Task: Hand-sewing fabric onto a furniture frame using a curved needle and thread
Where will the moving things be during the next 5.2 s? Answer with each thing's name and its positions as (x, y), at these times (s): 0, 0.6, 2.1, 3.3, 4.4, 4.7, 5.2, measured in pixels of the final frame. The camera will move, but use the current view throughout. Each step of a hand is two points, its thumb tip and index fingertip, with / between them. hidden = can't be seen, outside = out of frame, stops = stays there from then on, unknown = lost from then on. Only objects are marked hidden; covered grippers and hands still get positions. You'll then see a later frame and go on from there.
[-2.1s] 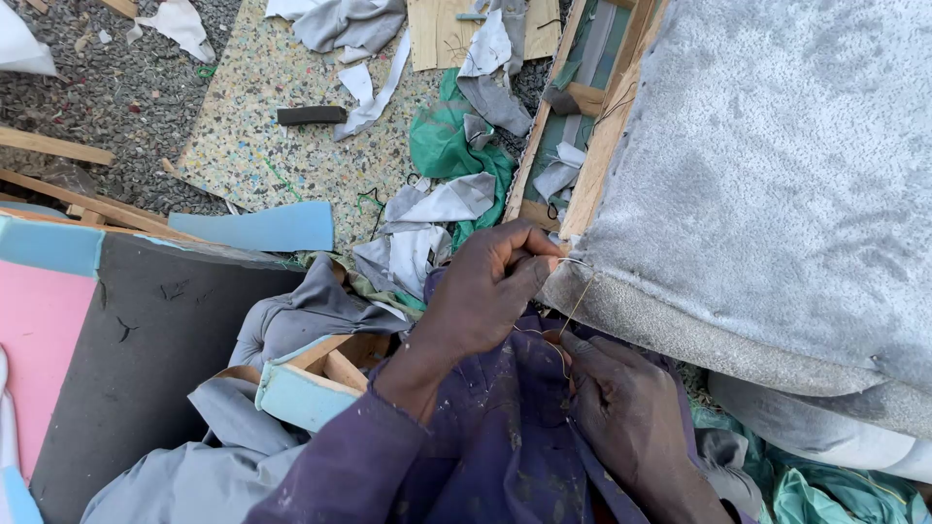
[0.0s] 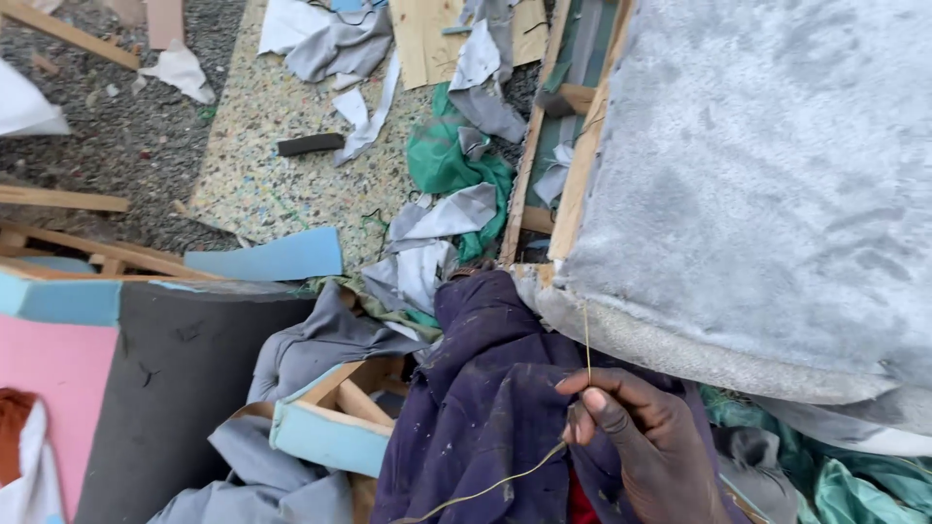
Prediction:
curved metal needle: hidden (570, 305) (613, 307) hidden (577, 311) stops
yellow thread: (561, 444) (588, 356) hidden (511, 362) (581, 399) (580, 402) (577, 378)
right hand: (591, 389)/(561, 385) (589, 405)/(563, 387) (692, 317)/(681, 334) (573, 406)/(552, 350) (577, 499)/(560, 473) (566, 506)/(553, 486) (570, 489)/(546, 465)

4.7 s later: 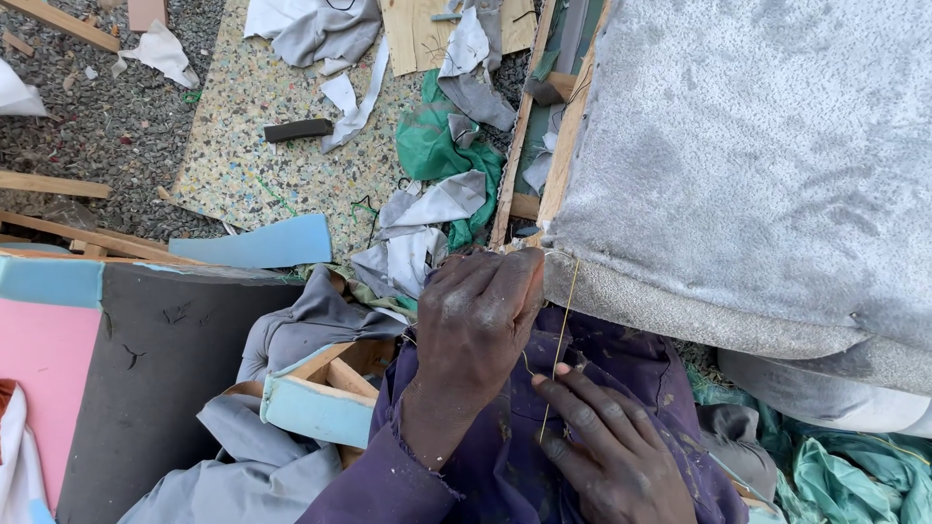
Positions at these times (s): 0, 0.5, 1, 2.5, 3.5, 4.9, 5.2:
curved metal needle: (555, 250) (554, 252) (552, 250) (600, 268) (297, 463) (554, 253) (556, 254)
yellow thread: (561, 342) (559, 325) (555, 322) (517, 364) (459, 375) (571, 329) (565, 328)
left hand: (541, 260)/(533, 274) (540, 257)/(543, 261) (531, 260)/(535, 263) (538, 267)/(548, 257) (282, 420)/(296, 423) (531, 264)/(537, 263) (542, 260)/(541, 267)
right hand: (548, 445)/(536, 428) (552, 433)/(529, 412) (544, 426)/(523, 407) (616, 253)/(625, 299) (566, 318)/(536, 308) (580, 391)/(555, 374) (573, 384)/(542, 372)

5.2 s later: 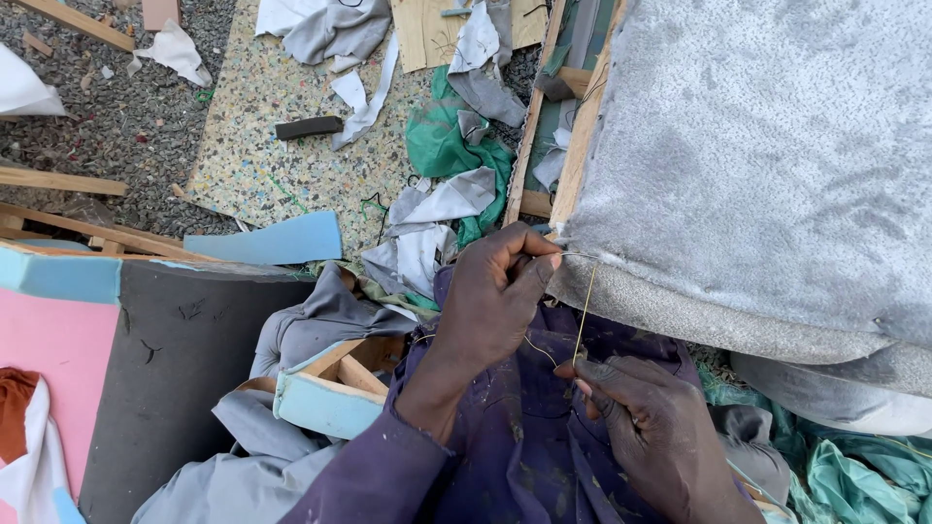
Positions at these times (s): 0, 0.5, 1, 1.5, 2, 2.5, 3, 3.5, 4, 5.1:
curved metal needle: (572, 253) (569, 257) (558, 252) (582, 254) (572, 253) (584, 249) (598, 245) (597, 241) hidden hidden
yellow thread: (581, 327) (568, 287) (553, 355) (443, 325) (414, 336) (489, 352) (577, 371) hidden hidden (494, 375)
left hand: (558, 259)/(558, 266) (558, 277)/(571, 253) (539, 270)/(546, 262) (552, 278)/(564, 263) (546, 265)/(564, 262) (604, 256)/(605, 262) (539, 254)/(552, 226) (572, 242)/(582, 228) (663, 312)/(668, 303) (282, 438)/(300, 434)
right hand: (589, 384)/(558, 372) (563, 371)/(556, 370) (568, 368)/(545, 360) (558, 345)/(576, 353) (533, 384)/(540, 355) (665, 226)/(651, 226) (672, 254)/(653, 274) (609, 255)/(621, 307) (658, 334)/(655, 386) (587, 314)/(555, 295)

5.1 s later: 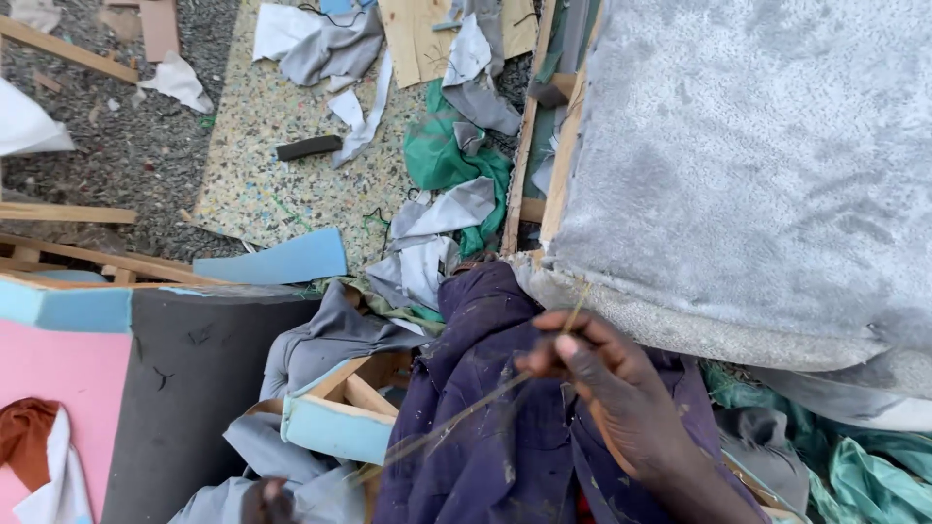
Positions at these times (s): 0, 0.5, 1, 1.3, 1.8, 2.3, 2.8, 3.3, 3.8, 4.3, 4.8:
curved metal needle: hidden (555, 292) (560, 284) (559, 277) (563, 278) (582, 285) (602, 291) (621, 298) (625, 300) hidden hidden
yellow thread: (488, 399) (587, 345) (576, 357) (568, 362) (564, 358) (569, 294) hidden hidden hidden (551, 325) (520, 435)
left hand: (287, 466)/(306, 461) (526, 313)/(521, 310) (547, 300)/(543, 300) (543, 285)/(544, 287) (542, 284)/(549, 287) (534, 333)/(529, 301) (557, 308)/(555, 314) (580, 293)/(566, 290) (620, 327)/(625, 312) (493, 360)/(512, 359) (294, 481)/(290, 447)
right hand: (567, 343)/(537, 323) (585, 387)/(574, 374) (575, 380)/(563, 368) (568, 379)/(556, 369) (564, 381)/(555, 368) (565, 368)/(552, 341) (545, 459)/(547, 434) (635, 289)/(655, 312) (643, 338)/(676, 374) (614, 368)/(582, 352) (598, 366)/(566, 365)

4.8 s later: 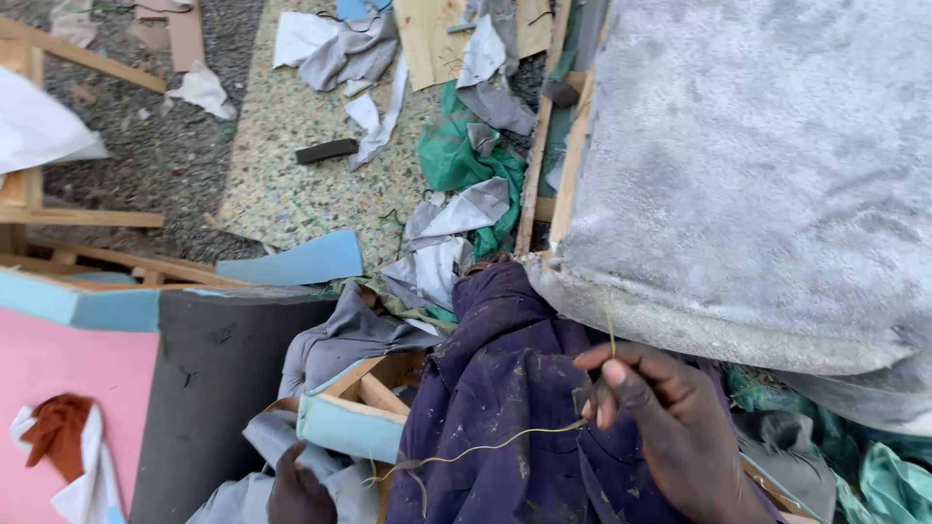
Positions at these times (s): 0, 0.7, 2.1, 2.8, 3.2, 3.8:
yellow thread: (532, 431) (613, 348) (575, 384) hidden hidden hidden
left hand: (312, 472)/(307, 439) (570, 291)/(564, 289) (563, 299)/(560, 285) (554, 293)/(549, 296) (558, 290)/(559, 300) (596, 291)/(581, 281)
right hand: (609, 361)/(577, 359) (619, 380)/(591, 369) (566, 396)/(567, 371) (617, 329)/(624, 315) (642, 322)/(644, 307) (680, 268)/(684, 275)

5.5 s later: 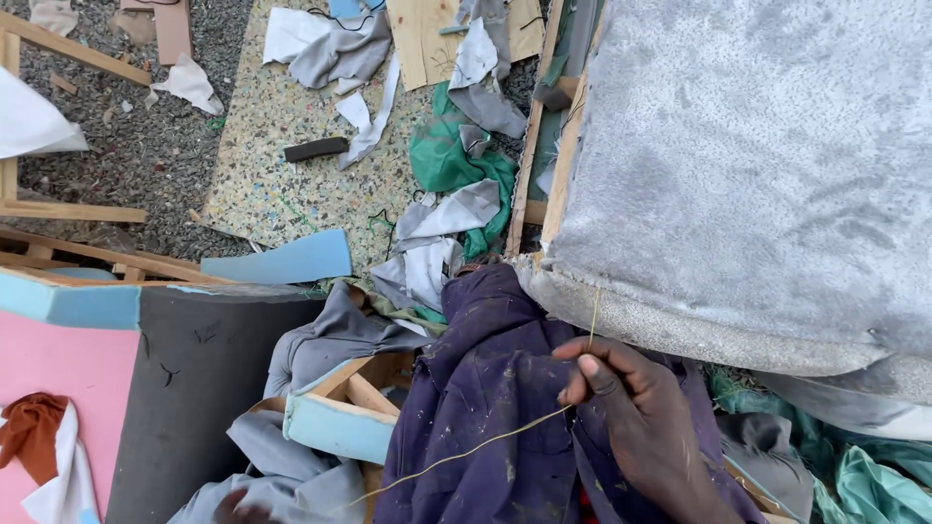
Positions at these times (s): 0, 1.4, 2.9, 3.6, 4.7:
yellow thread: (502, 435) (569, 389) hidden hidden hidden
left hand: (300, 494)/(298, 467) (550, 299)/(548, 307) (562, 319)/(568, 308) (569, 299)/(556, 305) (661, 353)/(684, 344)
right hand: (585, 359)/(558, 355) (588, 360)/(566, 346) (618, 363)/(618, 360) (685, 328)/(681, 325) (680, 377)/(697, 428)

